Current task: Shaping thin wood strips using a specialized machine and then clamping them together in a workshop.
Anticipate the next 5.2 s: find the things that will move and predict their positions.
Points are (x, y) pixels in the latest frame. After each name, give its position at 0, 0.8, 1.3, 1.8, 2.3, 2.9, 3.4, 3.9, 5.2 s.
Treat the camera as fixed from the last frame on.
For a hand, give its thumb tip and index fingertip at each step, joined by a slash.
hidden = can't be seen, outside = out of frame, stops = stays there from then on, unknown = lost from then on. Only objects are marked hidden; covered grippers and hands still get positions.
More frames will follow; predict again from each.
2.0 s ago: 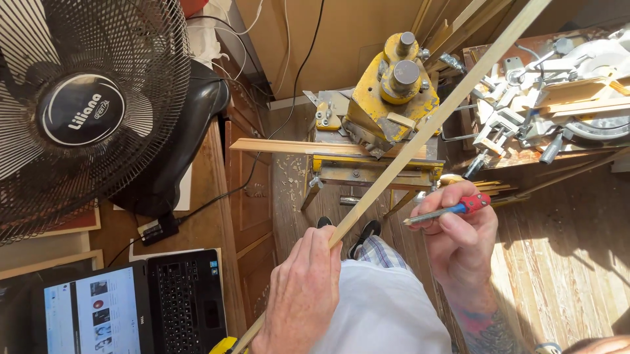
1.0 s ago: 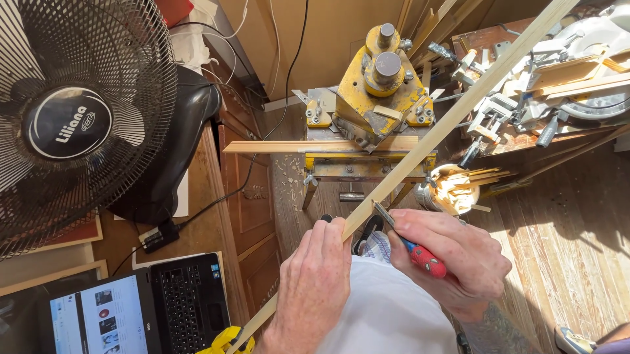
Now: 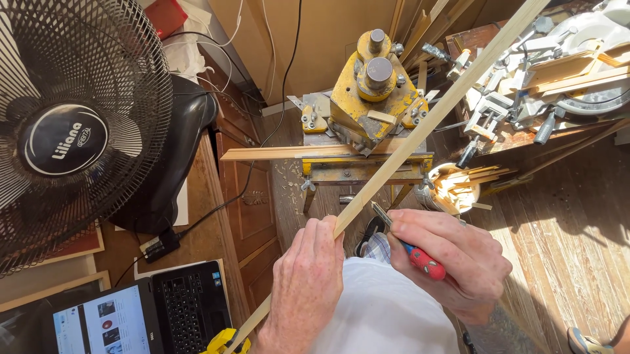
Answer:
long thin wood strip: (388, 170) (389, 166) (392, 165) (393, 165) (394, 168) (388, 167) (329, 132) (262, 129) (224, 78)
short wood strip: hidden hidden hidden hidden hidden hidden (282, 224) (247, 218) (263, 158)
pencil with red and blue topper: (408, 246) (429, 254) (402, 238) (416, 234) (409, 229) (432, 245) (398, 204) (367, 181) (329, 171)
yellow spring clamp: (226, 344) (224, 339) (224, 338) (225, 337) (224, 342) (222, 343) (251, 327) (252, 314) (327, 239)
left hand: (339, 237)/(335, 225) (341, 231)/(337, 222) (343, 230)/(337, 222) (344, 232)/(339, 223) (344, 234)/(340, 225) (341, 232)/(336, 224) (307, 188)/(313, 191) (258, 183)/(269, 178) (240, 105)/(252, 88)
right hand: (385, 236)/(396, 228) (398, 234)/(406, 235) (384, 224)/(388, 221) (394, 225)/(402, 218) (390, 223)/(398, 214) (407, 232)/(414, 230) (385, 209)/(376, 201) (367, 186)/(363, 176) (307, 245)/(313, 240)

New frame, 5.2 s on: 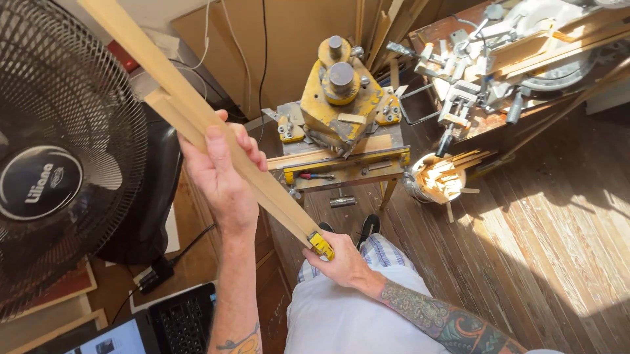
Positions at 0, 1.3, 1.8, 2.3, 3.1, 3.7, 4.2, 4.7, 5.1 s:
long thin wood strip: (192, 106) (234, 130) (261, 134) (250, 127) hidden hidden (482, 79) (504, 33) (519, 45)
short wood strip: (241, 177) (249, 219) (256, 211) (255, 224) hidden hidden (477, 139) (486, 117) (504, 122)
yellow spring clamp: (321, 246) (407, 194) (409, 196) (424, 214) (454, 172) (453, 157) (466, 146) stops
left hand: (210, 130)/(221, 112) (258, 197)/(254, 195) (270, 202)/(267, 204) (267, 207)/(266, 205) unknown
right hand: (302, 255)/(307, 249) (402, 200)/(411, 206) (398, 204)/(414, 205) (413, 219)/(419, 226) (455, 171)/(458, 176) (454, 158)/(456, 166) (480, 143)/(484, 143) (499, 137)/(486, 131) (515, 143)/(530, 122)

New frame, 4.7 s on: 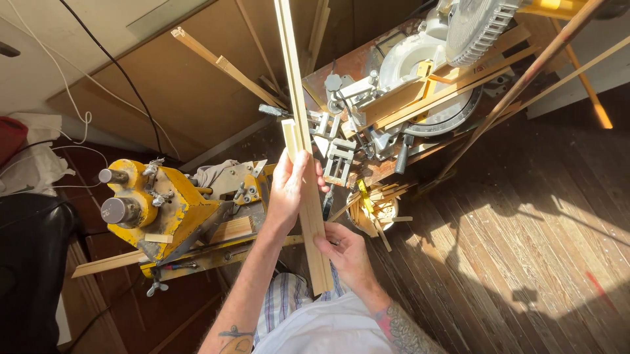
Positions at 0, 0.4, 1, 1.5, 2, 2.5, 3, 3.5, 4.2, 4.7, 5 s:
long thin wood strip: (302, 133) (318, 146) (269, 138) (275, 154) (268, 176) (224, 211) (185, 281) (215, 288) (205, 241) (209, 236) (208, 235)
short wood strip: (307, 214) (327, 217) (410, 145) (437, 83) (429, 85) (426, 110) (426, 110) (426, 110) (426, 110) hidden hidden
left hand: (305, 154)/(317, 153) (318, 152)/(330, 148) (287, 172)/(281, 148) (299, 196)/(297, 179) (285, 190)/(278, 174) (259, 227)/(248, 210) (234, 284)/(232, 273) (198, 329)/(201, 314) (163, 255)/(169, 247) (166, 249)/(172, 245) (165, 247)/(170, 241)
right hand: (316, 240)/(314, 226) (326, 250)/(346, 221) (412, 190)/(422, 170) (441, 123)/(442, 98) (424, 129)/(425, 114) (378, 246)/(359, 239) (321, 279)/(305, 260) (260, 287)/(247, 275) (239, 238)/(236, 233) (246, 230)/(243, 225) (245, 228)/(241, 222)

